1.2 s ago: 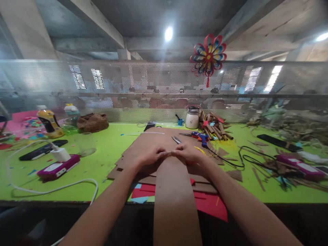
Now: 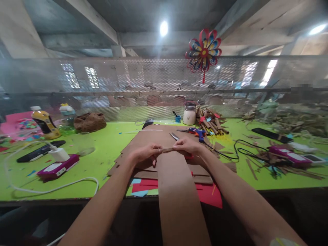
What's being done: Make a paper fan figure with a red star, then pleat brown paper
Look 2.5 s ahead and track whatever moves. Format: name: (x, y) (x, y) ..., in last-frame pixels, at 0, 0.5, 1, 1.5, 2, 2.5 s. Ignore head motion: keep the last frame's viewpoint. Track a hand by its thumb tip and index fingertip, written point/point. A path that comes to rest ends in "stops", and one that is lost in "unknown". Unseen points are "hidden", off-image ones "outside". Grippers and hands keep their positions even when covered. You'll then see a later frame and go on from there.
long brown paper strip: (177, 190) (170, 186) (172, 186) (170, 186) (174, 194) (175, 192)

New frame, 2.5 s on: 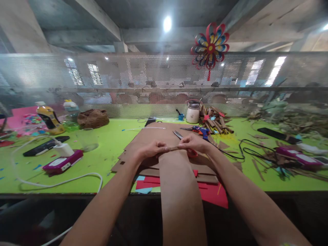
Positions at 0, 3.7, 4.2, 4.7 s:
long brown paper strip: (179, 189) (193, 177) (186, 185) (184, 181)
right hand: (178, 147)/(181, 150) (172, 152)/(168, 150) (170, 147)/(169, 149) (173, 141)/(169, 138)

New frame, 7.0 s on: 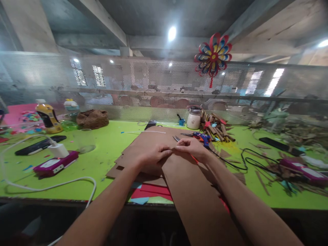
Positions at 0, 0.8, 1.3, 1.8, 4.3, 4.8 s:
long brown paper strip: (191, 191) (191, 191) (185, 190) (179, 196) (163, 202) (166, 203)
left hand: (175, 153)/(177, 156) (172, 153)/(170, 160) (170, 150)/(163, 159) (176, 156)/(177, 159) (167, 158)/(168, 160) unknown
right hand: (177, 148)/(177, 149) (179, 145)/(180, 147) (179, 145)/(179, 149) (174, 153)/(175, 156) (173, 158)/(172, 159) (174, 159)/(173, 160)

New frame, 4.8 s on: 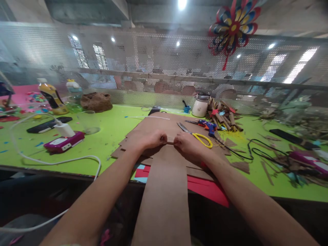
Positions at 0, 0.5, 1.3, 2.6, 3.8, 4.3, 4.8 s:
long brown paper strip: (166, 183) (166, 184) (170, 180) (174, 175) (178, 173) (153, 172) (153, 176)
right hand: (176, 144)/(175, 145) (174, 148)/(175, 147) (175, 141)/(173, 142) (176, 137)/(174, 139) (186, 128)/(180, 129) (177, 137)/(172, 135) (176, 140)/(177, 143)

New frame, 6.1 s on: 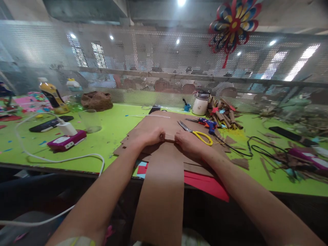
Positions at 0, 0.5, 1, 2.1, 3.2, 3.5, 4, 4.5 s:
long brown paper strip: (164, 182) (165, 182) (178, 176) (180, 178) (185, 175) (185, 175) (180, 175) (176, 172)
right hand: (178, 144)/(177, 144) (178, 145)/(178, 145) (179, 140)/(177, 141) (177, 136)/(179, 140) (181, 134)/(182, 137) (182, 133)/(182, 136) (178, 137)/(180, 141) (176, 138)/(177, 142)

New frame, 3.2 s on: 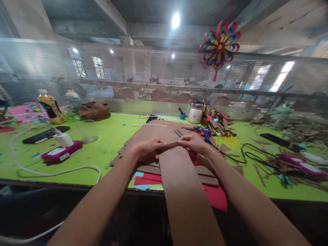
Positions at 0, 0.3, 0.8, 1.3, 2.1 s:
long brown paper strip: (182, 184) (183, 185) (178, 185) (174, 182) (173, 183)
left hand: (171, 145)/(167, 154) (171, 145)/(164, 152) (174, 146)/(172, 152) stops
right hand: (178, 143)/(179, 146) (179, 142)/(179, 145) (175, 145)/(177, 150) (174, 147)/(174, 151) (175, 145)/(179, 151)

